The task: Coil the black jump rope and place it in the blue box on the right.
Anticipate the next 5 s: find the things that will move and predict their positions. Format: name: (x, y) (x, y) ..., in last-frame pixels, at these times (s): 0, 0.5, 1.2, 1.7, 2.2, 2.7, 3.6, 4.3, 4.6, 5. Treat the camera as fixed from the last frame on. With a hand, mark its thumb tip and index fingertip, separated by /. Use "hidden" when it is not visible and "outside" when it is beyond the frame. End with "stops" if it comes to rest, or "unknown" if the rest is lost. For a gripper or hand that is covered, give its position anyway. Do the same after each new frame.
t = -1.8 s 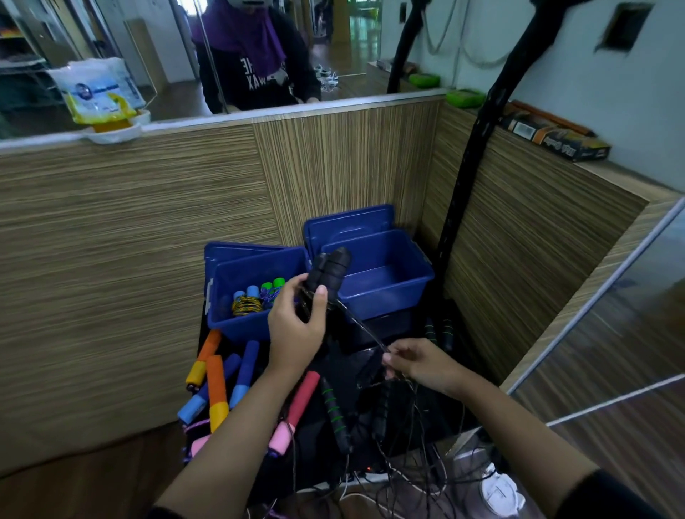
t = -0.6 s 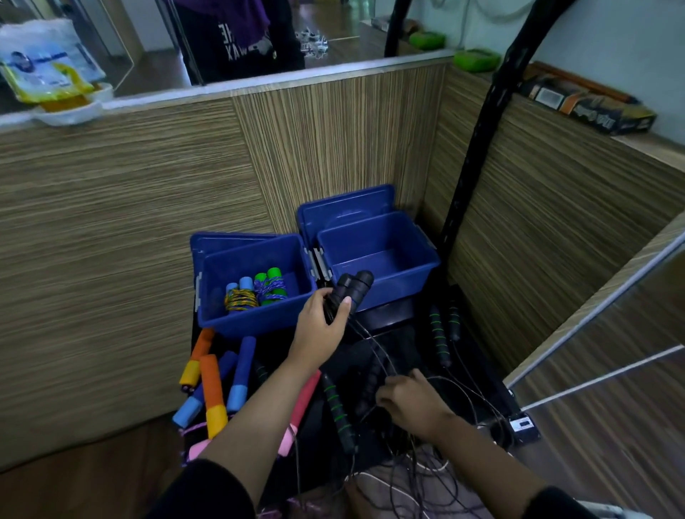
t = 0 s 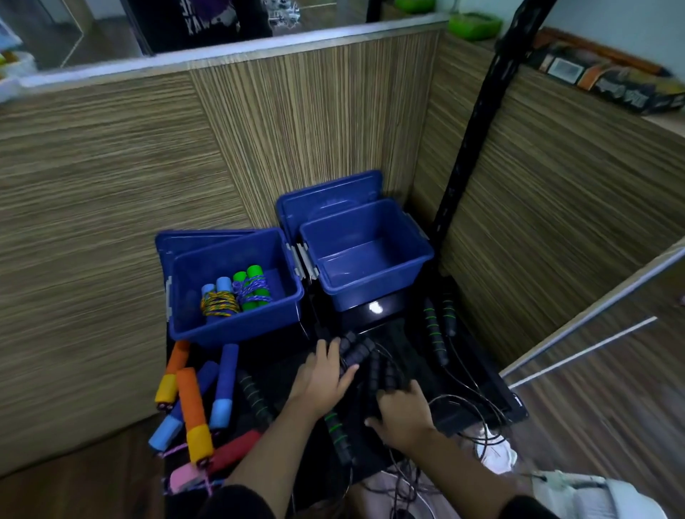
black jump rope: (349, 353) (349, 343) (339, 359) (345, 368) (359, 364) (350, 384) (339, 389) (321, 415) stops
black jump rope: (376, 375) (359, 398) (419, 334) (405, 352) (392, 323) stops
left hand: (355, 363)/(336, 337) (354, 353)/(334, 327) (346, 372)/(325, 343) (347, 387)/(329, 348) (364, 381)/(343, 343) (350, 401)/(332, 361) (336, 409)/(320, 367) (320, 426)/(302, 407) (321, 434)/(302, 407) (324, 435)/(305, 409)
right hand: (365, 414)/(384, 402) (371, 426)/(386, 411) (447, 355)/(449, 343) (434, 366)/(428, 341) (429, 436)/(415, 405) (455, 393)/(451, 394) (423, 426)/(407, 401) (500, 344)/(495, 333) (458, 387)/(452, 370) (403, 425)/(429, 440)

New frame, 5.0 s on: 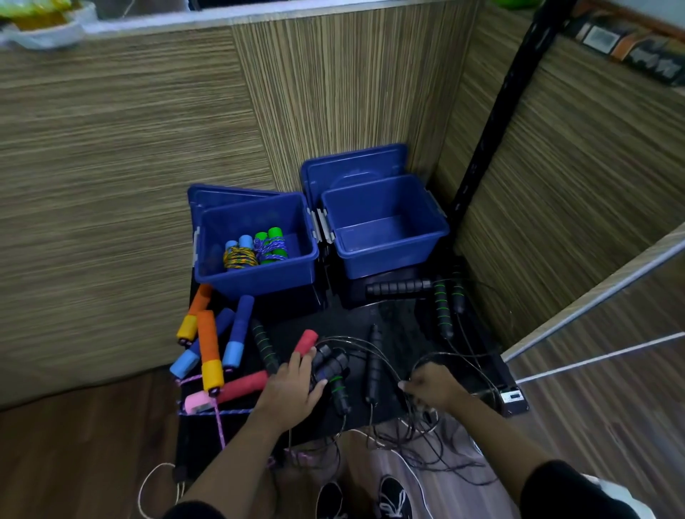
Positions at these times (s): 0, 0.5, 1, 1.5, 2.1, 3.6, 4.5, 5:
black jump rope: (327, 365) (325, 365) (323, 366) (325, 364) (325, 365) (118, 295) (127, 318) (126, 314)
left hand: (323, 382)/(309, 358) (324, 380)/(307, 355) (324, 380)/(308, 356) (323, 379)/(308, 354) (323, 378)/(308, 348) (130, 316)/(129, 294) (135, 338)/(129, 313) (135, 331)/(124, 311)
right hand: (399, 384)/(421, 400) (434, 275)/(437, 293) (497, 184)/(480, 199) (443, 279)/(447, 276) (430, 375)/(416, 365) (505, 245)/(506, 246) (460, 309)/(461, 305) (363, 288)/(377, 278)

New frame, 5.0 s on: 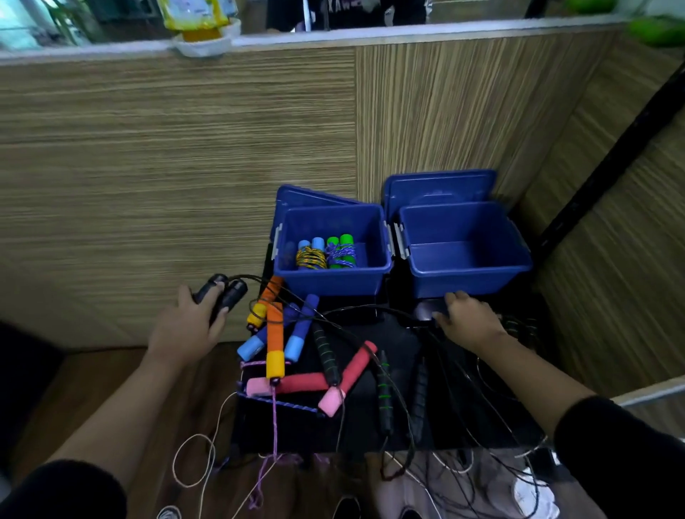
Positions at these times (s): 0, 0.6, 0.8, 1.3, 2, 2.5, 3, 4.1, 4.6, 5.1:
black jump rope: (219, 294) (208, 310) (195, 315) (222, 274) (358, 253) (436, 299) (428, 245) (456, 305) (367, 252) (446, 339)
left hand: (223, 311)/(215, 291) (213, 320)/(205, 306) (201, 325)/(194, 309) (228, 288)/(216, 266) (356, 270)/(354, 237) (435, 312)/(428, 273) (435, 257)/(413, 237) (462, 320)/(459, 273) (373, 253)/(354, 228) (438, 355)/(456, 313)
right hand: (436, 310)/(449, 303) (349, 318)/(340, 304) (360, 316)/(352, 305) (446, 312)/(439, 292) (481, 291)/(488, 270) (463, 275)/(454, 276) (428, 287)/(414, 278) (458, 266)/(442, 265) (415, 322)/(413, 328) (438, 297)/(426, 284)

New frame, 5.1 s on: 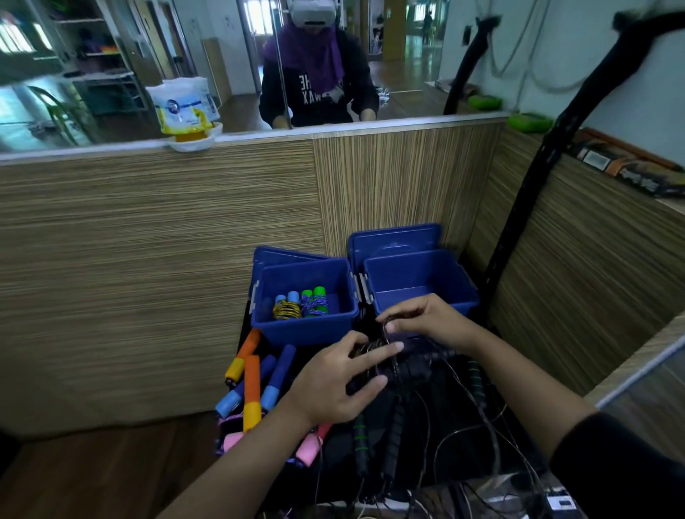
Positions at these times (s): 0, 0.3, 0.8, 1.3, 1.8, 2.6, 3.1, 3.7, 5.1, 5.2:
black jump rope: (394, 362) (371, 322) (326, 325) (377, 365) (337, 331) (354, 325) (359, 326) (366, 311) (374, 349) (373, 352)
left hand: (386, 374)/(397, 337) (375, 335)/(364, 317) (337, 335)/(324, 322) (366, 374)/(372, 333) (347, 333)/(324, 311) (330, 320)/(348, 305) (348, 309)/(350, 313) (358, 307)/(358, 285) (378, 340)/(378, 320) (392, 361)/(376, 327)
right hand: (386, 328)/(377, 318) (384, 326)/(382, 342) (357, 361)/(356, 364) (367, 327)/(360, 333) (373, 376)/(366, 363) (368, 331)/(372, 323) (362, 332)/(373, 330) (357, 343)/(368, 281) (361, 328)/(357, 325) (364, 320)/(363, 323)

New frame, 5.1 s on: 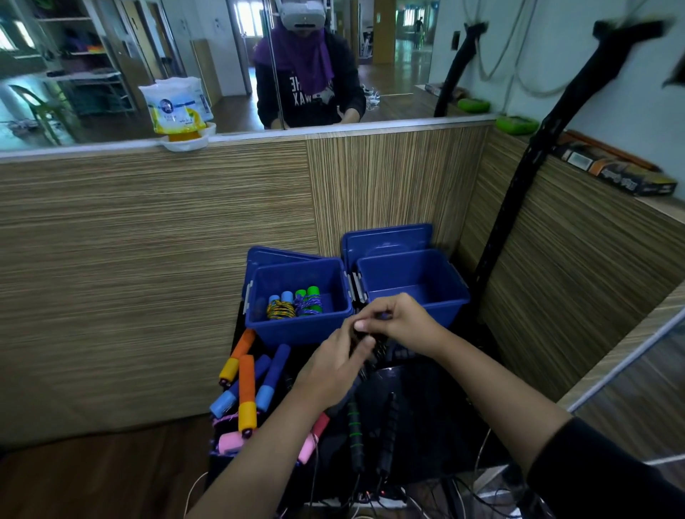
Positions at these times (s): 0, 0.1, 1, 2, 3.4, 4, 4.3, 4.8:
black jump rope: (369, 345) (368, 348) (367, 339) (366, 327) (371, 323) (358, 312) (344, 311) (348, 306)
left hand: (373, 335)/(372, 316) (387, 356)/(371, 324) (368, 341)/(360, 312) (376, 335)/(354, 299) (383, 333)/(369, 298) (348, 297)/(340, 294) (327, 296)/(325, 295) (330, 297)/(332, 294)
right hand: (357, 325)/(353, 322) (359, 316)/(359, 320) (363, 308)/(370, 317) (368, 320)/(380, 328) (390, 302)/(380, 299) (374, 294)/(361, 300) (352, 306)/(350, 300) (342, 320)/(354, 293)

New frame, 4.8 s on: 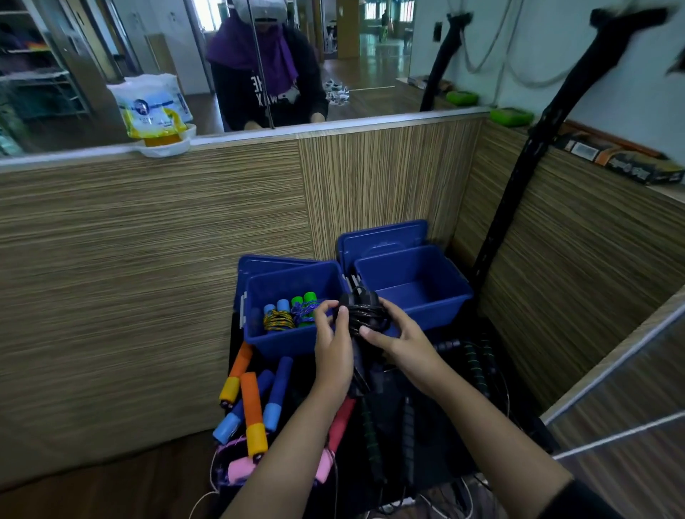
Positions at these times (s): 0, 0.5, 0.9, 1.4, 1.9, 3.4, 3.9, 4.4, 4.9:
black jump rope: (364, 316) (378, 301) (389, 279) (386, 289) stops
black jump rope: (445, 346) (445, 346) (445, 346) (445, 346) (445, 346) (445, 346) (426, 350) (429, 364) (396, 378)
left hand: (342, 307)/(345, 303) (350, 287)/(355, 290) (371, 275)/(369, 268) (372, 285)/(360, 279) (374, 287)/(359, 285) (416, 426)/(405, 392) (401, 389)/(378, 370) (412, 405)/(377, 377) (410, 405)/(375, 381)
right hand: (360, 332)/(367, 300) (382, 326)/(384, 274) (397, 291)/(401, 263) (396, 300)/(388, 278) (389, 314)/(381, 289) (443, 395)/(439, 371) (455, 356)/(440, 333) (460, 355)/(441, 337) (416, 393)/(418, 391)

